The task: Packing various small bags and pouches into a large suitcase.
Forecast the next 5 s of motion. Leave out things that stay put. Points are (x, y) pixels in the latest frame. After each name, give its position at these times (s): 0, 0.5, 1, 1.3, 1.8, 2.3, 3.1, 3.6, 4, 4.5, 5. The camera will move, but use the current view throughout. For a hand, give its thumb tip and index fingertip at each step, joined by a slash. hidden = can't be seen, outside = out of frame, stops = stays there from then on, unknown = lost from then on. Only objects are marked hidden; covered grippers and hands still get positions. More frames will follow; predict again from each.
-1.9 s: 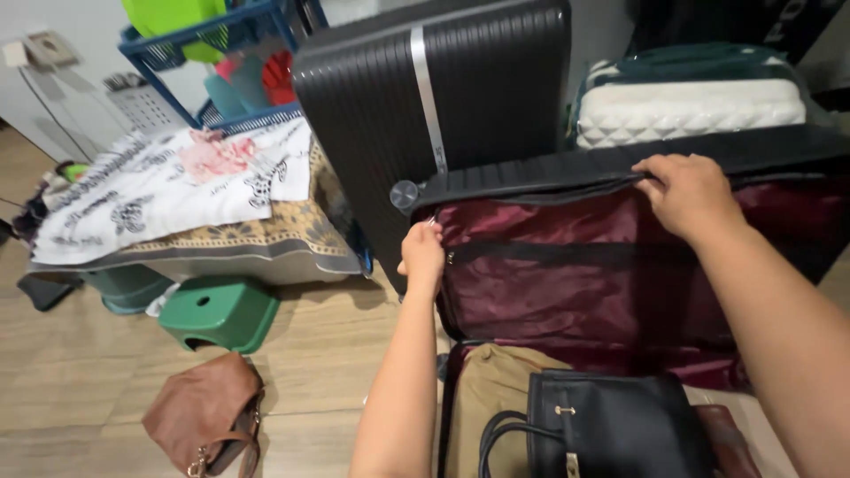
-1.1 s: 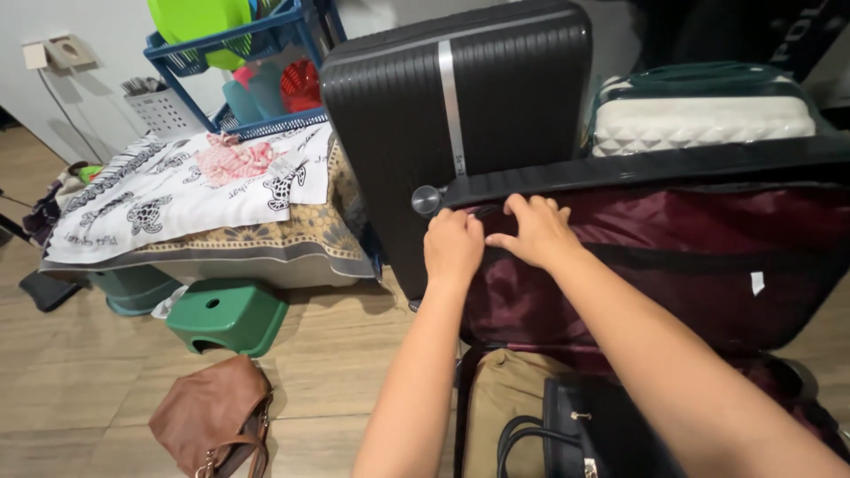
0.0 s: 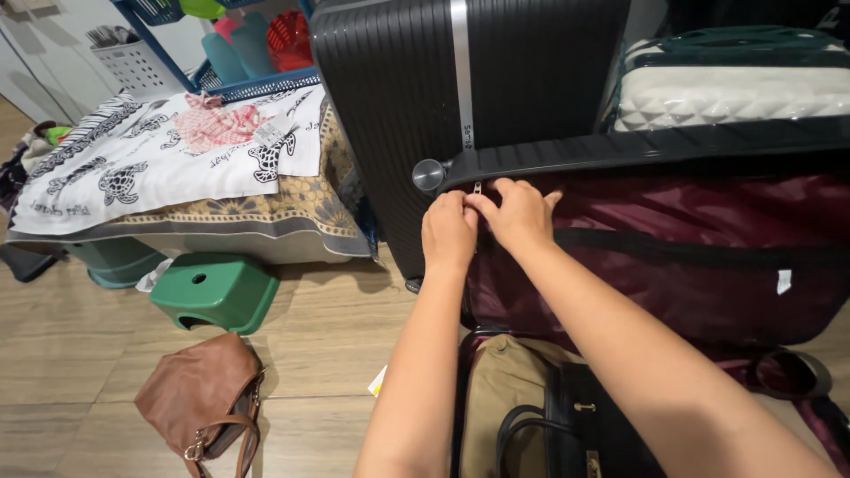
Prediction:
black suitcase with maroon lining: (657, 299) (654, 298) (670, 308) (657, 303) (662, 293) (646, 288) (629, 297) (610, 304) (611, 299) (608, 295) (597, 300)
left hand: (470, 204)/(464, 196) (462, 204)/(456, 203) (570, 213)/(564, 205) outside outside/(842, 149) outside outside (663, 424)/(633, 373) (648, 412)/(620, 370) (645, 412)/(616, 367) (641, 410)/(613, 369)
right hand: (476, 194)/(492, 189) (535, 198)/(538, 198) outside outside outside outside/(847, 261) (790, 357)/(795, 368) (734, 369)/(740, 335) (740, 370)/(731, 353) (736, 358)/(729, 352) (709, 325)/(711, 329)

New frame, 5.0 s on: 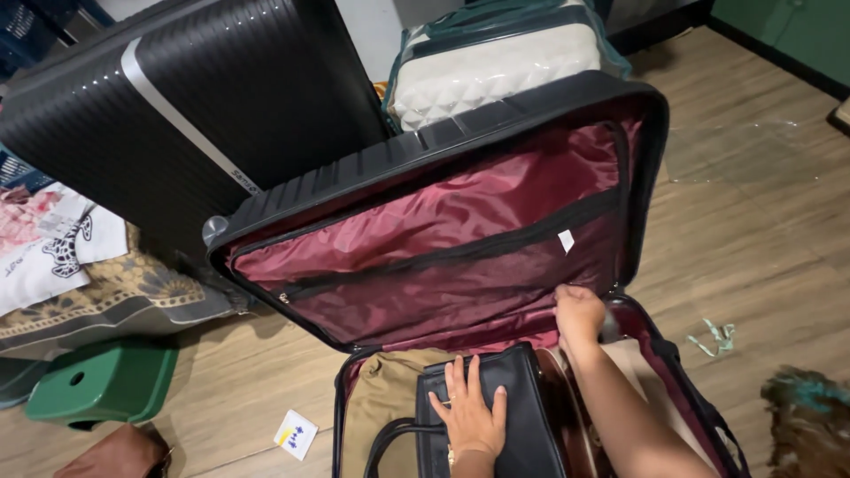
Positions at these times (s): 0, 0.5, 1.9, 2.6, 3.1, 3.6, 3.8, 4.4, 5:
right hand: (557, 283)/(563, 286) (567, 288)/(566, 291) (578, 300)/(572, 304) (575, 292)/(580, 272) (575, 239)/(578, 238) (581, 242)/(580, 237) (591, 246)/(590, 236) (588, 248)/(578, 243) (603, 255)/(598, 252)

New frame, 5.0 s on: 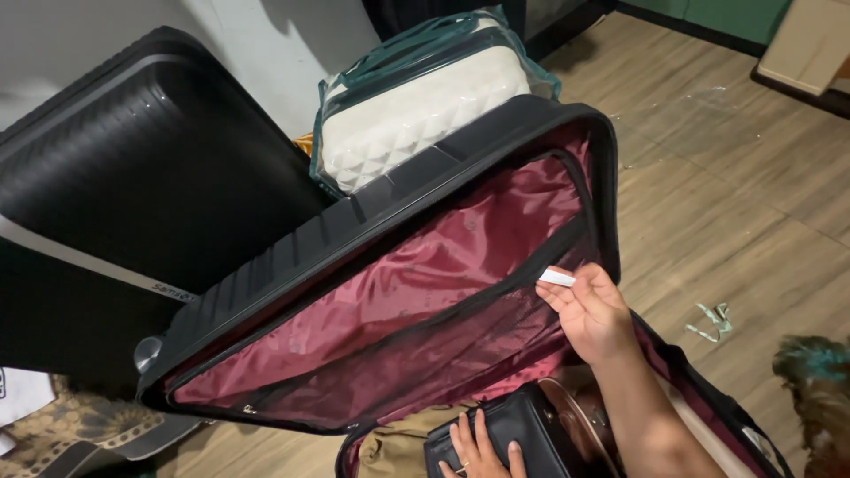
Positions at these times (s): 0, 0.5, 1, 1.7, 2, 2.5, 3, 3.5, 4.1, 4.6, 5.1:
black leather handbag: (511, 432) (511, 432) (511, 432) (511, 432) (511, 432) (538, 456) (535, 463) outside outside outside outside
beige and brown satchel: (584, 422) (584, 422) (584, 422) (584, 422) (584, 422) (584, 422) (655, 449) (663, 453) (648, 465) (675, 435) (644, 468)
left hand: (516, 441)/(475, 411) (514, 442)/(473, 408) (511, 441)/(472, 407) (512, 439)/(472, 409) (513, 436)/(475, 407) outside outside outside outside outside outside
right hand: (583, 278)/(578, 277) (585, 283)/(578, 282) (584, 285)/(579, 287) (585, 283)/(583, 285) (596, 326)/(582, 324) (544, 466)/(565, 392) (603, 438)/(612, 430) (618, 470)/(638, 459) (624, 468)/(638, 457) (644, 453)/(674, 429) outside/(656, 457)

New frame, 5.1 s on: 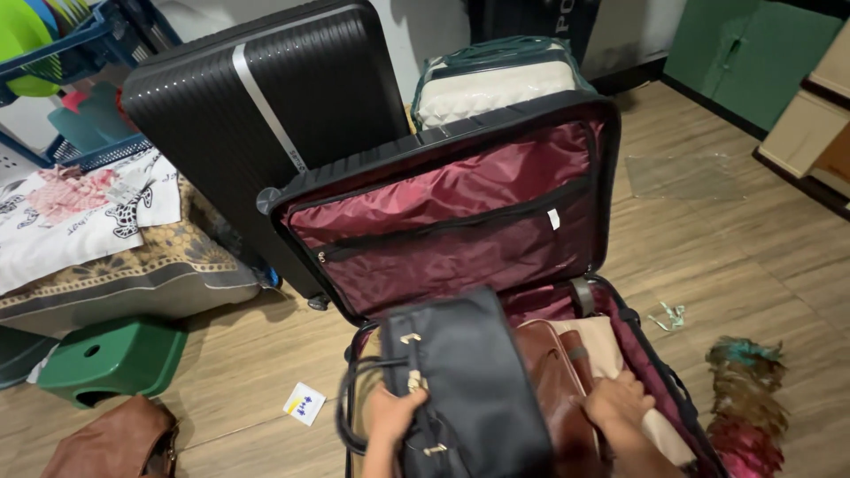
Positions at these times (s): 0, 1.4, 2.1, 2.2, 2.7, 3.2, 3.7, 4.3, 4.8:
black leather handbag: (458, 385) hidden (578, 362) (578, 362) (580, 371) (575, 368) (551, 370) (562, 365) (576, 376)
beige and brown satchel: (584, 382) (539, 322) (466, 386) (472, 386) (459, 391) (435, 375) (430, 380) (447, 369) (448, 396)
left hand: (423, 393)/(408, 383) (483, 405)/(481, 400) (482, 387)/(446, 352) (495, 399)/(454, 362) (534, 427)/(544, 396) (499, 395)/(501, 366) (495, 393)/(495, 364) (514, 424)/(491, 403) (527, 414)/(485, 382)
right hand: (570, 401)/(596, 384) (584, 344)/(568, 309) (479, 387)/(504, 365) (506, 383)/(530, 364) (632, 366)/(652, 374) (631, 359)/(647, 371) (558, 325)/(560, 311) (571, 345)/(586, 302) (615, 331)/(621, 338)

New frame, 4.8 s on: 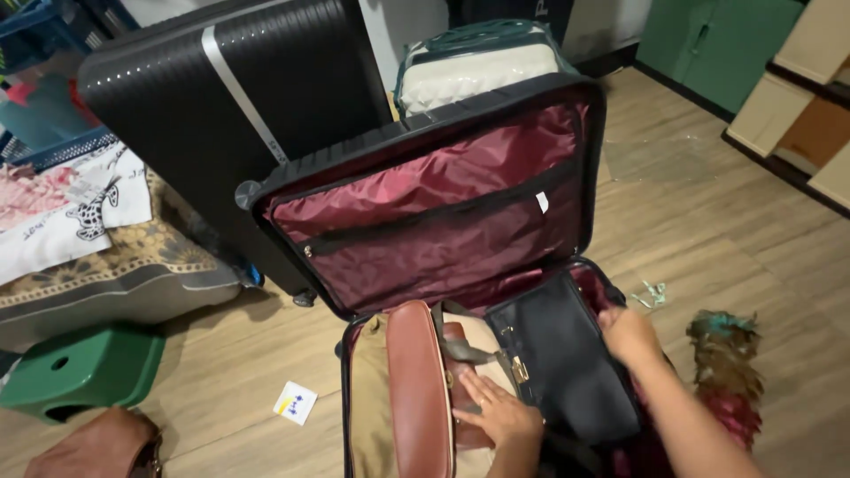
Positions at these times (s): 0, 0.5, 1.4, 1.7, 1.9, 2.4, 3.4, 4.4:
black leather handbag: (564, 361) (572, 369) (590, 353) (585, 354) (585, 358) (582, 366) (617, 312) (697, 329)
beige and brown satchel: (441, 392) (424, 403) (418, 383) (409, 379) (399, 377) (402, 376) (413, 385) (443, 367)
left hand: (520, 402)/(477, 374) (463, 399)/(438, 392) (506, 425)/(511, 399) (500, 390)/(508, 353) (491, 404)/(498, 371) (488, 427)/(490, 399) (488, 416)/(467, 374) (421, 378)/(416, 364)
right hand: (600, 314)/(606, 321) (601, 343)/(618, 329) (604, 315)/(617, 304) (596, 325)/(611, 318) (597, 322)/(611, 314) (598, 333)/(610, 331) (645, 289)/(660, 272) (766, 316)/(790, 331)

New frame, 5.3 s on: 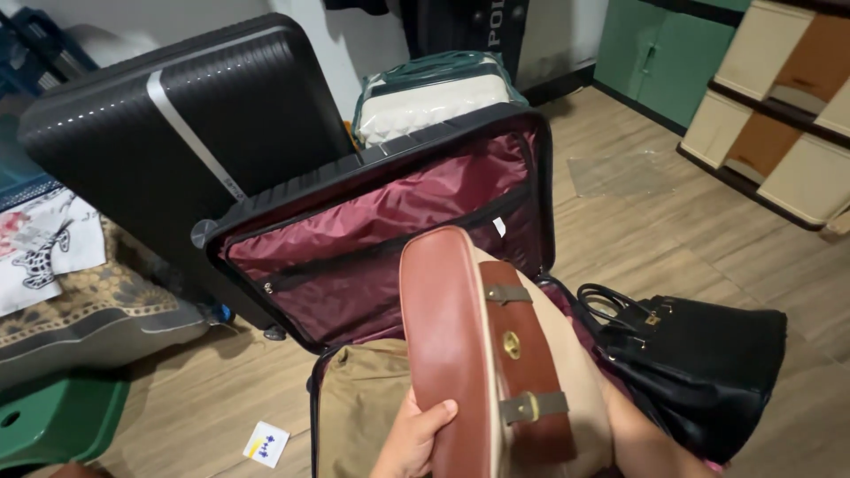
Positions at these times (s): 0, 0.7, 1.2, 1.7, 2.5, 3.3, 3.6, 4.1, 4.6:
black leather handbag: (697, 369) (697, 369) (697, 369) (697, 369) (713, 291) (456, 396) (452, 403) (462, 395) (460, 396)
beige and brown satchel: (498, 358) (536, 376) (552, 373) (554, 380) (556, 390) (558, 382) (558, 382) (553, 367) (549, 373)
left hand: (456, 404)/(457, 364) (529, 440)/(509, 409) unknown
right hand: (571, 332)/(535, 343) (592, 378)/(596, 363) (493, 378)/(490, 342) (598, 310)/(614, 312) (756, 285)/(780, 301) (501, 389)/(513, 397) (523, 389)/(540, 396) (560, 365)/(575, 366) (514, 346)/(529, 331)

